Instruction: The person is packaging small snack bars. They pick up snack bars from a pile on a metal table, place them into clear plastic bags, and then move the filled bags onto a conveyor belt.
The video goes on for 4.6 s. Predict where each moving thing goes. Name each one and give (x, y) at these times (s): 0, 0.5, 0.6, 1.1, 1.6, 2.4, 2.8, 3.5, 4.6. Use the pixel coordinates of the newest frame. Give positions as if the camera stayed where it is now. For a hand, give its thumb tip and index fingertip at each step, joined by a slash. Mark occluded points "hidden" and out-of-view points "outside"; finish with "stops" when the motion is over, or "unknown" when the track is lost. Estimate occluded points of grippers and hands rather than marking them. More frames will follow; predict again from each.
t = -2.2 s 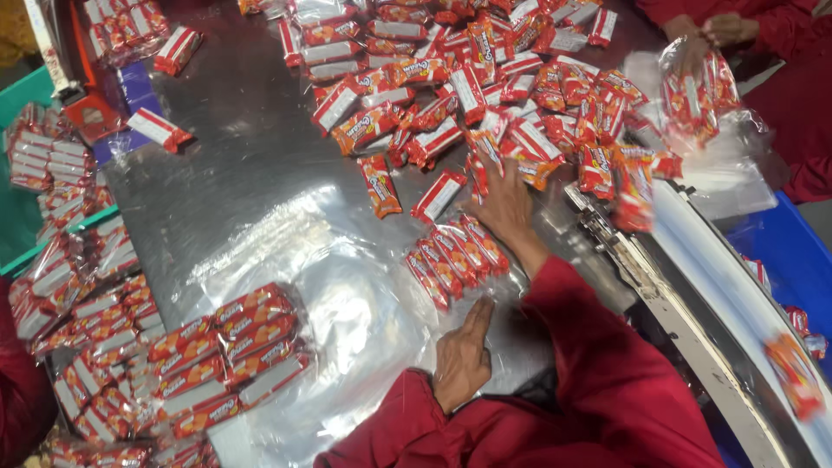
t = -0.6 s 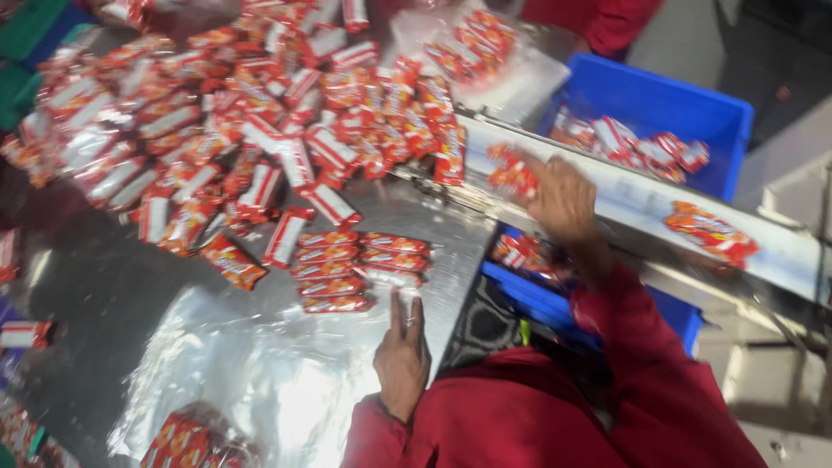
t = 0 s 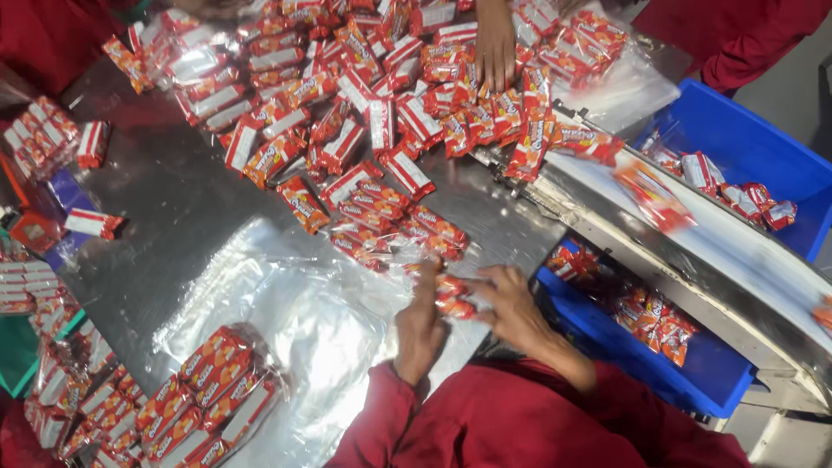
clear plastic bag of snack bars: (397, 241) (272, 200) (139, 200) stops
clear plastic bag of snack bars: hidden hidden hidden (349, 294) (351, 292) (370, 303) (373, 296) (381, 296) (421, 294)
bunch of orange snack bars: hidden hidden hidden (601, 172) (621, 164) (457, 240) (423, 266) (403, 273) (412, 277)
left hand: (435, 305)/(433, 252) (375, 345)/(365, 316) (371, 336)/(372, 319) (381, 336)/(374, 323) (374, 342)/(374, 323) (370, 334)/(368, 333) (384, 313)/(386, 310) (383, 299)/(376, 283) (434, 367)/(454, 326)
right hand: (469, 317)/(460, 281) (338, 270)/(325, 239) (354, 293)/(324, 250) (597, 193)/(612, 154) (615, 191)/(643, 145) (461, 271)/(454, 230) (416, 298)/(435, 238) (401, 308)/(423, 256) (439, 278)/(416, 253)

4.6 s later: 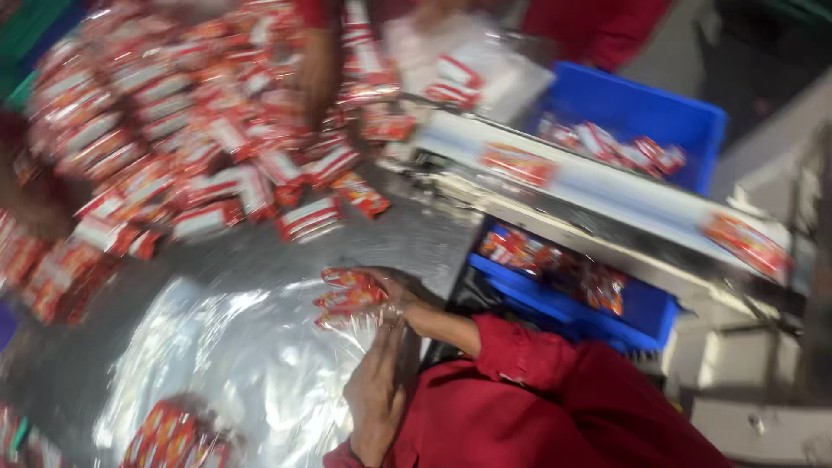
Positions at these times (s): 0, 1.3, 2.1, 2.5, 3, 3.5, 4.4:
clear plastic bag of snack bars: (358, 309) (365, 258) (348, 253) (359, 251) (348, 261) (326, 259) (351, 249)
bunch of orange snack bars: (351, 296) (343, 236) stops
orange snack bar: hidden (379, 287) (355, 279) (355, 279) (355, 279) hidden hidden
orange snack bar: hidden hidden hidden (394, 165) (391, 297) (309, 290) (321, 274)
left hand: (392, 375)/(398, 330) (383, 303)/(360, 269) (379, 314)/(344, 280) (363, 314)/(348, 287) (370, 331)/(347, 291) (390, 335)/(387, 290) (407, 315)/(381, 264)
right hand: (367, 289)/(343, 272) (394, 281)/(383, 265) (397, 243)/(383, 230) (410, 196)/(402, 163) (410, 304)/(403, 273) (352, 303)/(348, 286) (531, 171)/(540, 135)

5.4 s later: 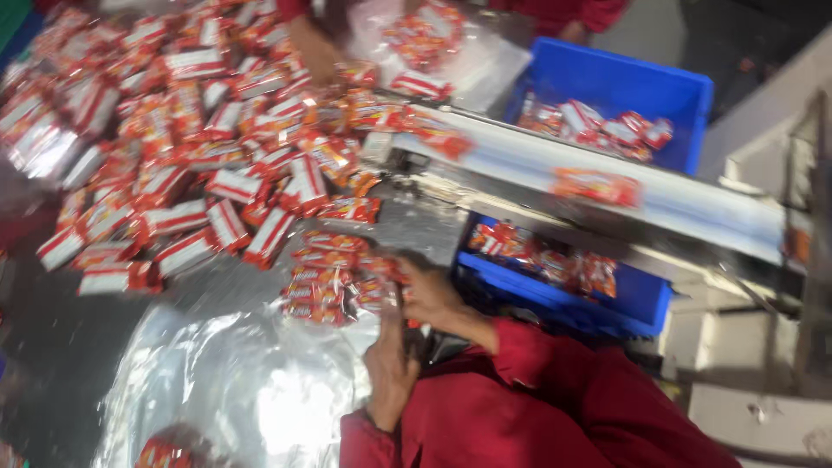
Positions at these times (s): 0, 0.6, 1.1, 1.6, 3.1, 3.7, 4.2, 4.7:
clear plastic bag of snack bars: (338, 279) (350, 257) (355, 281) (342, 274) (157, 271) stops
clear plastic bag of snack bars: hidden hidden hidden hidden (302, 342) (330, 333) (315, 324) (304, 321)
bunch of orange snack bars: (380, 279) (386, 264) (386, 264) (386, 264) hidden hidden hidden hidden
bunch of orange snack bars: hidden (503, 145) (444, 225) (405, 310) hidden hidden hidden hidden
bunch of orange snack bars: hidden hidden hidden hidden hidden hidden (520, 166) (545, 148)
left hand: (409, 343)/(391, 291) (390, 305)/(378, 281) (394, 340)/(383, 307) (396, 342)/(367, 296) (249, 375)/(255, 366) (362, 365)/(360, 362) (353, 354)/(357, 352) (342, 349)/(340, 345)
right hand: (395, 304)/(393, 260) (511, 182)/(508, 139) (443, 233)/(442, 204) (414, 331)/(411, 289) (347, 348)/(320, 331) (406, 272)/(395, 250) (510, 183)/(520, 147) (538, 184)/(543, 125)

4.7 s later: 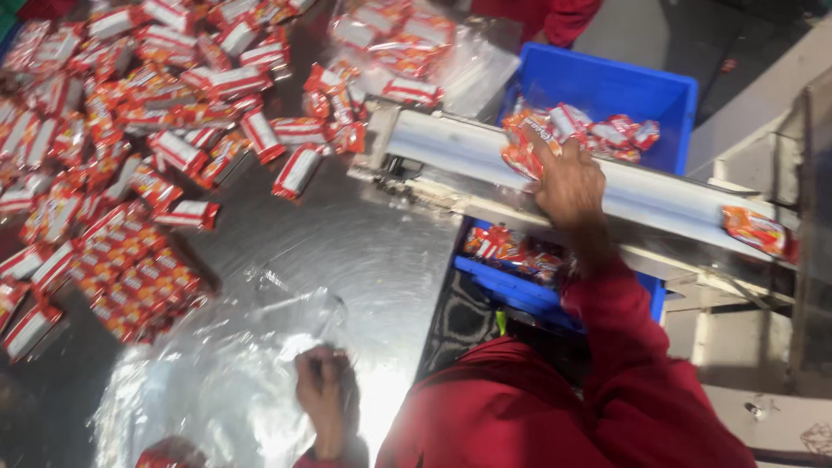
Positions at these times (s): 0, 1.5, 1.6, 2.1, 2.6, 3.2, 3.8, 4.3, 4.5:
clear plastic bag of snack bars: (293, 325) (352, 280) (360, 267) (361, 256) (344, 279) (321, 283) (320, 296) (312, 283) (313, 285)
bunch of orange snack bars: (530, 143) (358, 270) (334, 256) stops
bunch of orange snack bars: hidden hidden hidden (384, 109) (365, 299) (296, 312) stops
bunch of orange snack bars: hidden hidden hidden hidden hidden (354, 117) (397, 107) (400, 311) (395, 283)
left hand: (332, 351)/(330, 348) (378, 326)/(371, 303) (385, 326)/(377, 296) (386, 325)/(379, 303) (393, 337)/(369, 290) (373, 339)/(367, 292) (370, 352)/(369, 323) (370, 337)/(343, 296) (369, 343)/(343, 293)
right hand: (522, 182)/(526, 124) (386, 304)/(396, 283) (395, 215)/(392, 180) (393, 142)/(396, 96) (393, 317)/(382, 268) (364, 137)/(364, 113) (398, 140)/(391, 95) (435, 297)/(400, 268) (421, 296)/(421, 258)

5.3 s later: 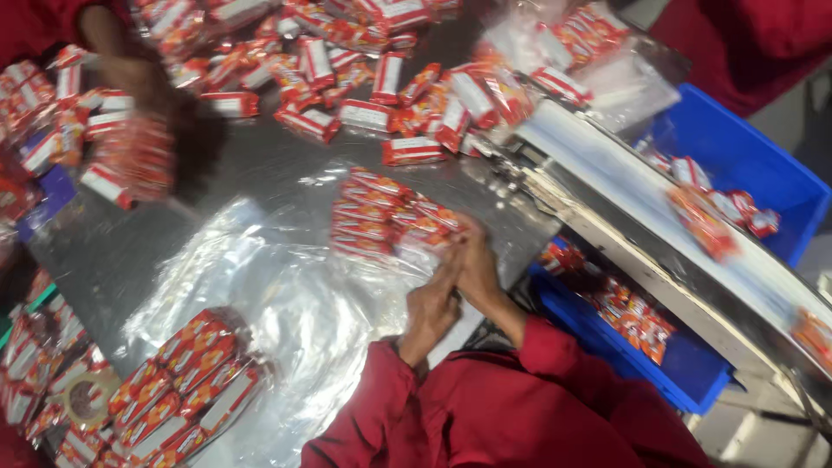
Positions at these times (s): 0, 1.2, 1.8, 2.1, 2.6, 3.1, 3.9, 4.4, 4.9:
clear plastic bag of snack bars: (393, 224) (404, 219) (394, 225) (254, 170) stops
clear plastic bag of snack bars: hidden hidden hidden hidden (396, 240) (385, 243) (371, 264) (375, 260) (372, 253)
orange snack bar: hidden (460, 265) (407, 260) hidden hidden hidden hidden hidden hidden
bunch of orange snack bars: hidden hidden hidden hidden hidden (512, 115) (510, 139) (483, 214) (429, 253)
left hand: (450, 297)/(461, 251) (438, 295)/(430, 250) (390, 279)/(370, 247) (401, 304)/(369, 269) (422, 265)/(405, 249) (402, 269)/(393, 254) (412, 308)/(403, 302) (417, 312)/(415, 309) (420, 279)/(425, 278)
right hand: (437, 248)/(456, 211) (451, 273)/(463, 254) (431, 269)/(443, 246) (364, 258)/(338, 218) (454, 265)/(448, 238) (512, 133)/(518, 100) (508, 162)/(527, 109) (476, 231)/(495, 181) (432, 296)/(448, 228)

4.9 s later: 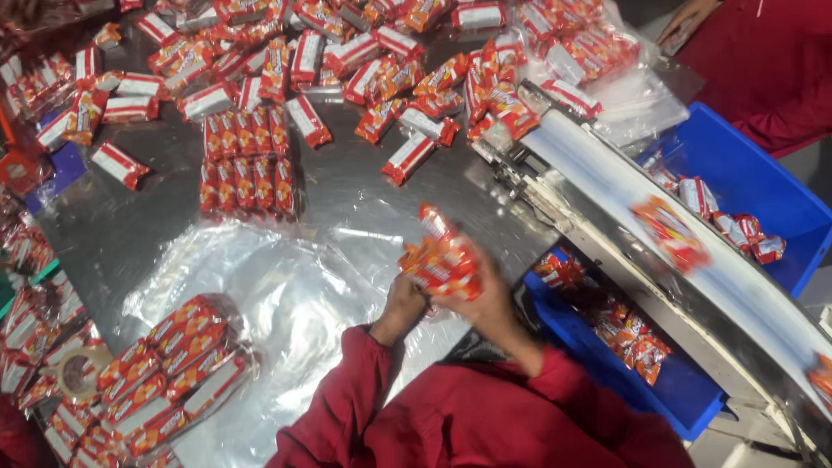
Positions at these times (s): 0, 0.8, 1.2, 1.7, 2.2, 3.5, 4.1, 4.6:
clear plastic bag of snack bars: (383, 254) (426, 233) (456, 226) (494, 236) (491, 230) (423, 219) stops
bunch of orange snack bars: (442, 260) (435, 252) (464, 234) (427, 199) stops
bunch of orange snack bars: hidden hidden hidden (588, 163) (514, 284) (397, 238) stops
bunch of orange snack bars: hidden hidden hidden hidden hidden (666, 188) (575, 197) (451, 230)
left hand: (427, 285)/(432, 285) (455, 326)/(484, 279) (445, 288)/(450, 258) (472, 300)/(481, 292) (467, 290)/(473, 244) (434, 304)/(464, 283) (443, 281)/(451, 240) (463, 302)/(476, 251)
right hand: (438, 303)/(462, 239) (447, 286)/(454, 250) (463, 270)/(474, 239) (582, 183)/(593, 154) (514, 290)/(509, 268) (625, 206)/(654, 175) (560, 230)/(583, 180) (460, 249)/(481, 221)

